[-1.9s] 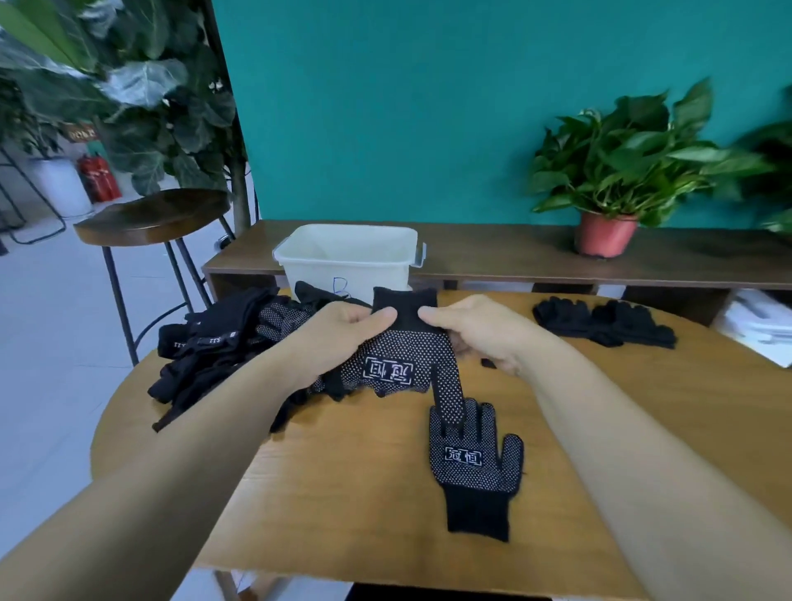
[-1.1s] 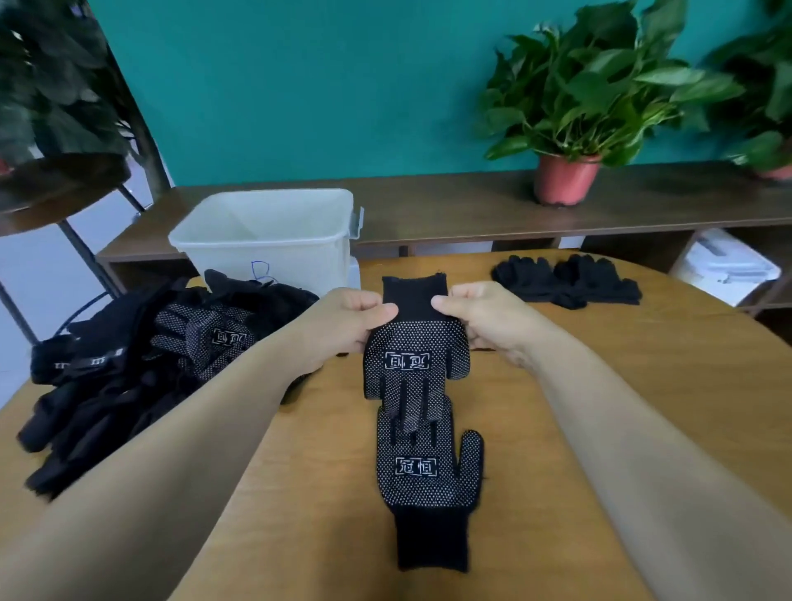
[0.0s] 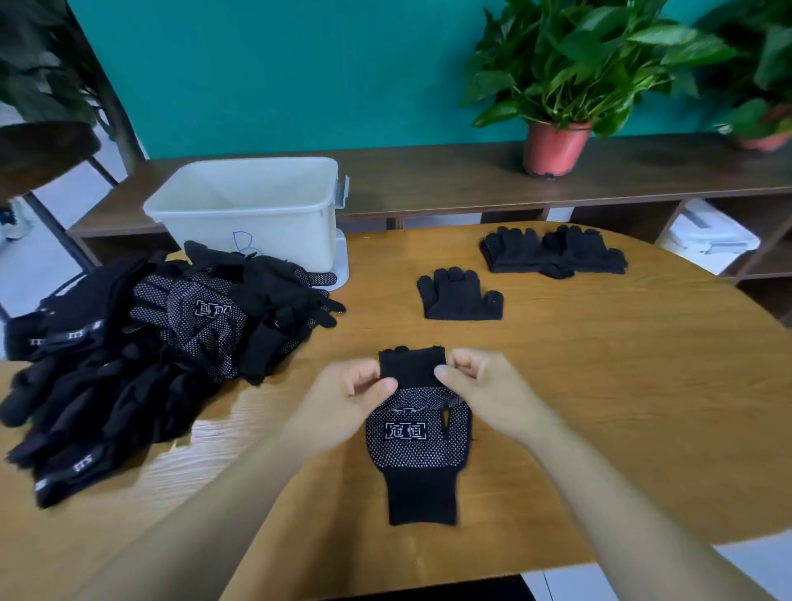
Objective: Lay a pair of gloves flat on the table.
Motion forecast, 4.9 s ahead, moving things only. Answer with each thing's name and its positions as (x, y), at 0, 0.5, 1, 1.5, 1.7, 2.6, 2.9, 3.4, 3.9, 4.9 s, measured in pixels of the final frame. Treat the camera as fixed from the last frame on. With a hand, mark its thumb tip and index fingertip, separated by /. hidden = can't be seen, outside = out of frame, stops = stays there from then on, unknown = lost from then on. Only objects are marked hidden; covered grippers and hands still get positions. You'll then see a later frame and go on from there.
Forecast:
black dotted knit glove: (415, 384) (415, 422) (416, 434) (414, 438) (413, 438) (403, 441) (411, 447) (415, 439) (414, 420) (412, 402)
left hand: (397, 383)/(390, 397) (390, 470)/(399, 452) (380, 472)/(393, 458) (380, 465)/(387, 462) (366, 450)/(386, 450) (407, 461)/(392, 391) (395, 505)/(386, 416) (408, 510)/(412, 493) (397, 439)/(395, 425) (413, 457)/(412, 399)
right hand: (435, 369)/(448, 390) (460, 503)/(432, 456) (463, 518)/(430, 476) (454, 487)/(427, 479) (462, 480)/(435, 480) (407, 446)/(414, 385) (440, 464)/(441, 400) (425, 542)/(420, 467) (430, 441)/(442, 444) (415, 449)/(426, 396)

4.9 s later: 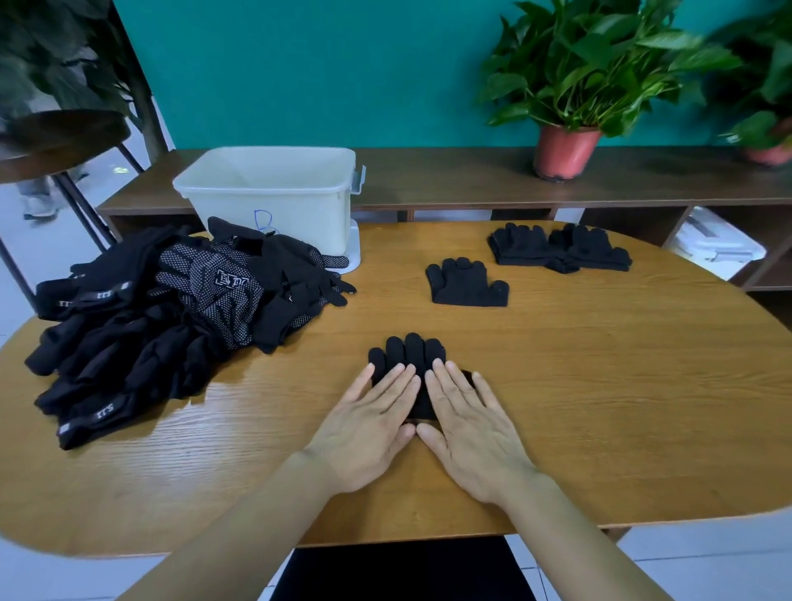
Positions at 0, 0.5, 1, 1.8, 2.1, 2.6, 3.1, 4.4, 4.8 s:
black dotted knit glove: (417, 372) (421, 370) (418, 371) (458, 276) (476, 234) (470, 247) (465, 276) (458, 240) (459, 241)
folded black glove pair: (465, 285) (465, 285) (465, 285) (465, 285) (465, 285) (465, 285) (465, 285) (461, 259) (460, 256)
left hand: (416, 422)/(417, 370) (413, 399)/(415, 357) (408, 409)/(408, 367) (421, 275)/(449, 239) (442, 223)/(464, 204) (446, 240)/(466, 212) (451, 284)/(463, 248) (452, 251)/(457, 235) (447, 258)/(451, 231)
right hand: (419, 414)/(430, 370) (423, 411)/(437, 357) (446, 415)/(439, 371) (485, 282)/(466, 263) (502, 227)/(482, 216) (497, 261)/(484, 237) (493, 307)/(487, 274) (482, 273)/(473, 253) (484, 275)/(479, 247)

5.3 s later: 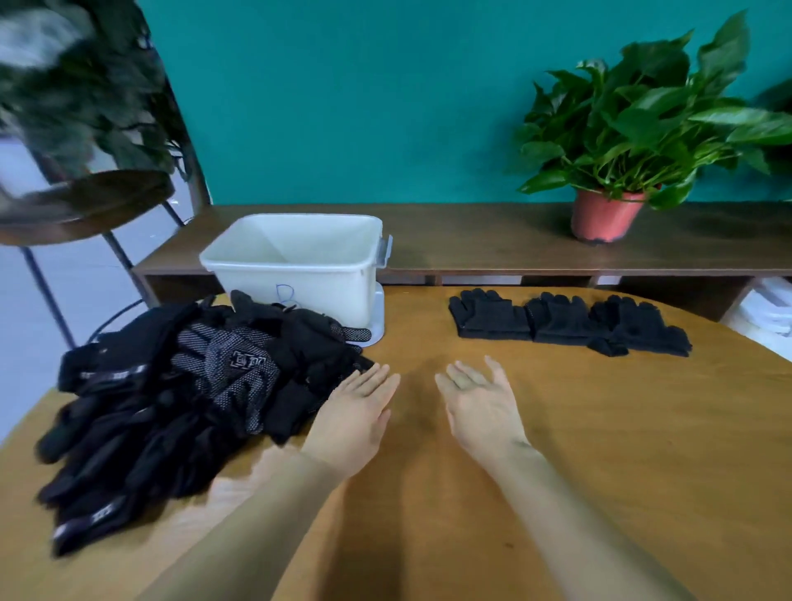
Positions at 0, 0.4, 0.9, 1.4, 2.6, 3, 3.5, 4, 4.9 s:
black dotted knit glove: (316, 341) (316, 341) (316, 341) (313, 343) (385, 423) (398, 404) (424, 389) (440, 393) (450, 506)
left hand: (381, 408)/(394, 375) (252, 386)/(267, 360) (246, 354)/(258, 328) (237, 362)/(247, 334) (348, 385)/(343, 375) (385, 386)/(374, 349) (444, 377)/(455, 353) (454, 350)/(461, 343) (396, 558)/(430, 546)
right hand: (460, 429)/(447, 391) (353, 391)/(349, 371) (279, 317)/(307, 318) (326, 338)/(313, 345) (383, 380)/(405, 414) (395, 368)/(396, 391) (426, 349)/(415, 377) (478, 342)/(500, 356) outside/(483, 589)

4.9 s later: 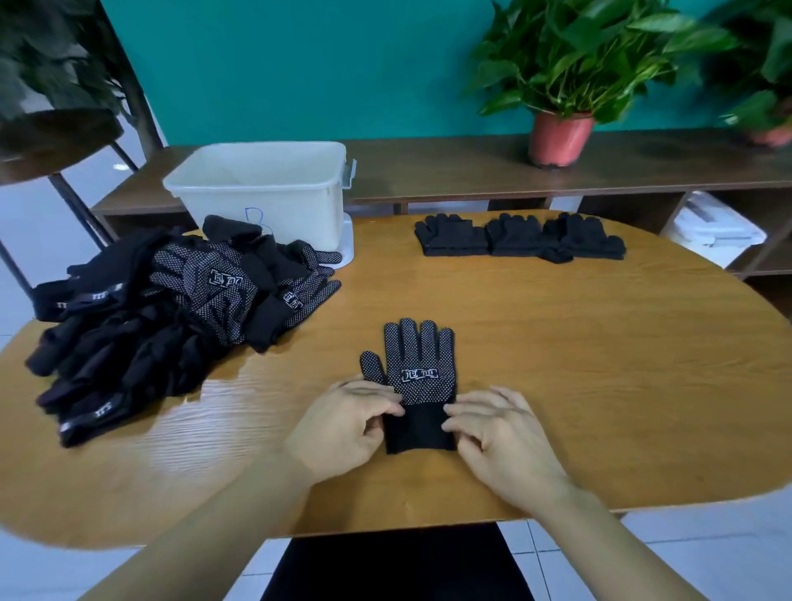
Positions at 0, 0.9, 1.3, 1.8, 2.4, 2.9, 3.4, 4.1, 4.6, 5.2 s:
black dotted knit glove: (275, 266) (275, 266) (275, 266) (275, 266) (251, 284) (268, 250) (324, 300) (405, 278) (498, 310) (530, 367)
left hand: (372, 420)/(401, 410) (405, 380)/(385, 324) (278, 338)/(270, 285) (226, 327)/(228, 298) (259, 291)/(245, 255) (219, 188)/(239, 200) (302, 232)/(313, 245) (405, 248)/(419, 247) (470, 269)/(462, 279) (505, 415)/(519, 407)
right hand: (461, 437)/(444, 433) (411, 367)/(425, 330) (354, 309)/(360, 286) (306, 342)/(288, 308) (246, 257)/(257, 269) (269, 181)/(283, 203) (338, 233)/(366, 253) (421, 225)/(420, 215) (511, 268)/(551, 282) (560, 435)/(546, 399)

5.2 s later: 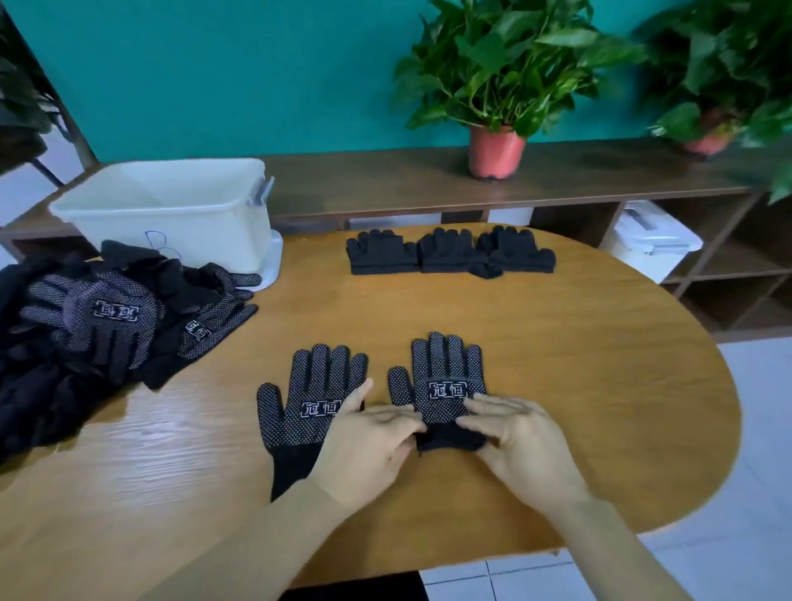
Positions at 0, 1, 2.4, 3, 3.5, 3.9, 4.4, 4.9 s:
black dotted knit glove: (443, 393) (456, 416) stops
black dotted knit glove: (198, 335) (198, 335) (208, 342) (212, 388) (218, 405) (222, 429) (199, 447) (199, 447)
left hand: (411, 449)/(424, 439) (454, 437)/(430, 361) (150, 391)/(167, 387) (135, 436)/(164, 433) (148, 459)/(173, 457) (172, 455)/(199, 410) (138, 396)/(156, 390) (85, 299)/(102, 285)
right hand: (470, 467)/(454, 429) (449, 406)/(464, 361) (205, 366)/(198, 364) (239, 407)/(209, 400) (219, 444)/(194, 430) (196, 437)/(193, 407) (187, 353)/(183, 339) (156, 299)/(151, 289)

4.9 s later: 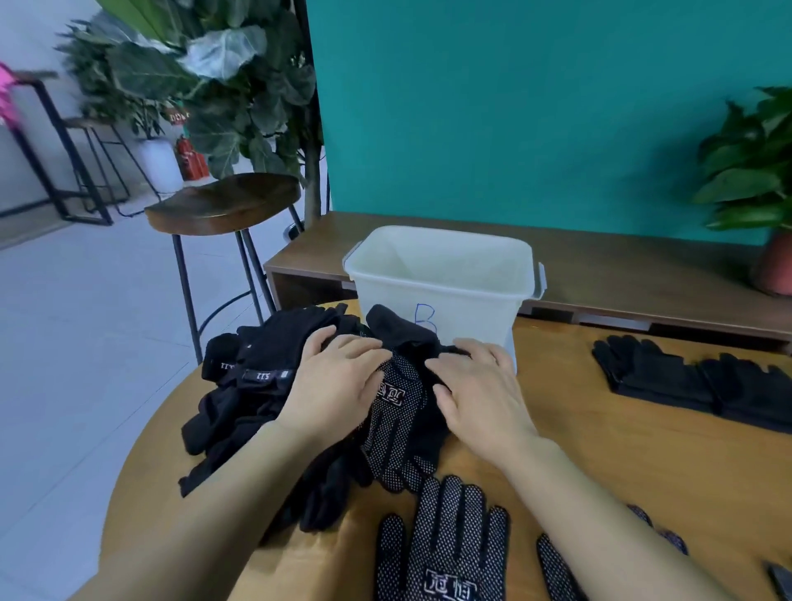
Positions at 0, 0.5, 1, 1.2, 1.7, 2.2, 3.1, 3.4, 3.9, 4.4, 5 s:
black dotted knit glove: (411, 341) (411, 342) (431, 400) (441, 410) (443, 403) (473, 395) (653, 528) (706, 575) outside outside outside
left hand: (374, 372)/(384, 358) (380, 370)/(391, 369) (380, 408)/(391, 413) (403, 422)/(411, 426) (489, 494)/(472, 448) (494, 390)/(492, 372) (712, 475)/(686, 469) (755, 538)/(723, 539) outside outside outside
right hand: (438, 389)/(429, 373) (446, 369)/(440, 367) (481, 529)/(464, 504) (508, 525)/(498, 532) (474, 443)/(475, 435) (511, 355)/(531, 372) (723, 464)/(725, 499) outside/(778, 570) outside outside outside

